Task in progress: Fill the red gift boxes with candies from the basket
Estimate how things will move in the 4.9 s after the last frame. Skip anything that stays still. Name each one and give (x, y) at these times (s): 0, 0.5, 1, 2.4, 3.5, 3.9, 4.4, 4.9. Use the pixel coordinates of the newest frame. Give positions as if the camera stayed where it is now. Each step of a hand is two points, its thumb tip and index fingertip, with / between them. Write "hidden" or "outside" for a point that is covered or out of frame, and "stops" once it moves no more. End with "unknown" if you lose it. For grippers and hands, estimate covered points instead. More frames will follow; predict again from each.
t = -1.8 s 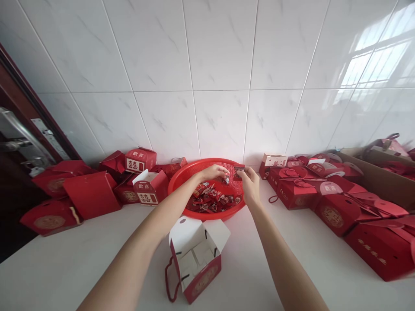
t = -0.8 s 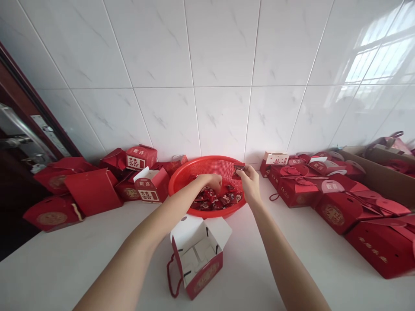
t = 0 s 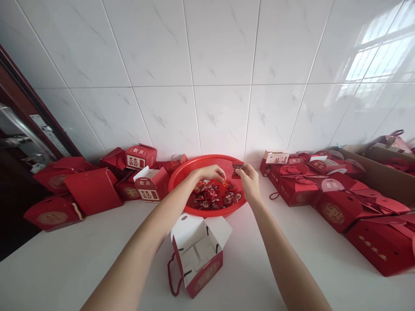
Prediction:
left hand: (218, 191)/(223, 180) (218, 188)/(220, 185) (228, 171)/(228, 175) unknown

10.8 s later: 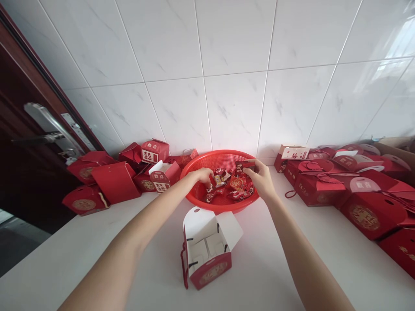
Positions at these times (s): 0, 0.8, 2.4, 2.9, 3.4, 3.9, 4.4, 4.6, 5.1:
red gift box with rope handles: (209, 251) (209, 251) (209, 251) (209, 251) (209, 251) (209, 251) (224, 269) (236, 260) (234, 259)
handful of red wrapped candies: (247, 165) (251, 166) (217, 222) (200, 260) stops
left hand: (212, 188)/(215, 180) (221, 163)/(223, 160) (188, 243)/(205, 215) (188, 242)/(206, 218) (187, 245)/(207, 213) (188, 247)/(210, 209) (201, 253)/(217, 225) (219, 244)/(227, 222) (223, 250)/(236, 223)
right hand: (244, 168)/(242, 164) (246, 164)/(247, 164) (214, 232)/(208, 238) (207, 230)/(195, 243) (207, 234)/(193, 231) (227, 225)/(232, 224) (249, 244)/(265, 257) (255, 224)/(263, 237) (254, 246)/(252, 251)

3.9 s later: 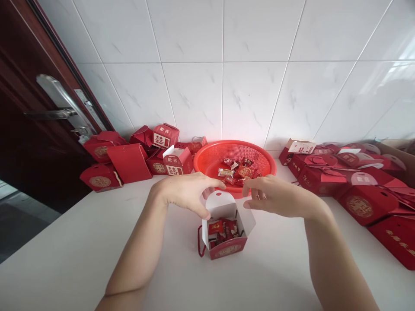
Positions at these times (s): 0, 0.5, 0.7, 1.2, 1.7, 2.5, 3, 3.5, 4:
red gift box with rope handles: (224, 231) (236, 241) (247, 234) (246, 233) (245, 233) (247, 230) (246, 231) (247, 230) (248, 227)
left hand: (210, 219)/(225, 190) (222, 224)/(232, 204) (238, 218)/(241, 202) (240, 223)/(249, 203) (244, 233)/(248, 209) (240, 209)/(229, 218) (234, 220)/(244, 210) (238, 222)/(247, 205) (242, 221)/(247, 191)
right hand: (244, 203)/(247, 203) (263, 219)/(278, 229) (269, 204)/(274, 215) (271, 219)/(265, 224) (266, 232)/(256, 224) (259, 241)/(250, 227) (260, 240)/(252, 229) (262, 235)/(257, 222) (260, 223)/(257, 213)

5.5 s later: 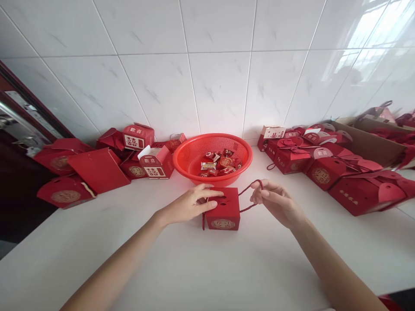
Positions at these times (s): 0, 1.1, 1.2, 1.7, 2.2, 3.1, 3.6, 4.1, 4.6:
red gift box with rope handles: (222, 210) (231, 208) (231, 207) (231, 207) (231, 207) (232, 208) (239, 207) stops
left hand: (219, 203)/(224, 194) (205, 188)/(205, 184) (207, 189)/(207, 186) (213, 192)/(215, 191) (212, 193)/(217, 191) (214, 192)/(217, 192) (215, 191)/(213, 192) (217, 192)/(214, 194) (217, 193)/(218, 197)
right hand: (260, 191)/(254, 190) (266, 187)/(254, 176) stops

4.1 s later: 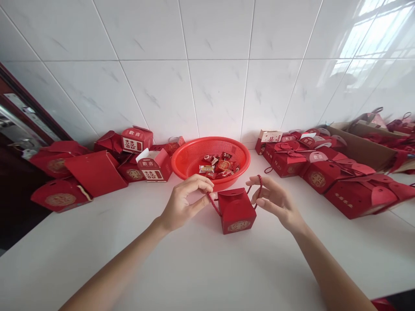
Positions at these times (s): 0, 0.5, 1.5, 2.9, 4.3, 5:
red gift box with rope handles: (236, 212) (237, 210) (233, 212) (240, 202) (251, 192) (257, 193)
left hand: (215, 195)/(212, 197) (215, 196)/(216, 200) (231, 180)/(236, 179) (238, 186)/(238, 170) (248, 194)/(247, 175) (252, 203)/(253, 179)
right hand: (257, 198)/(251, 182) (255, 197)/(250, 182) (235, 187)/(237, 192) (243, 175)/(240, 179) (255, 170)/(263, 172) (273, 167)/(279, 170)

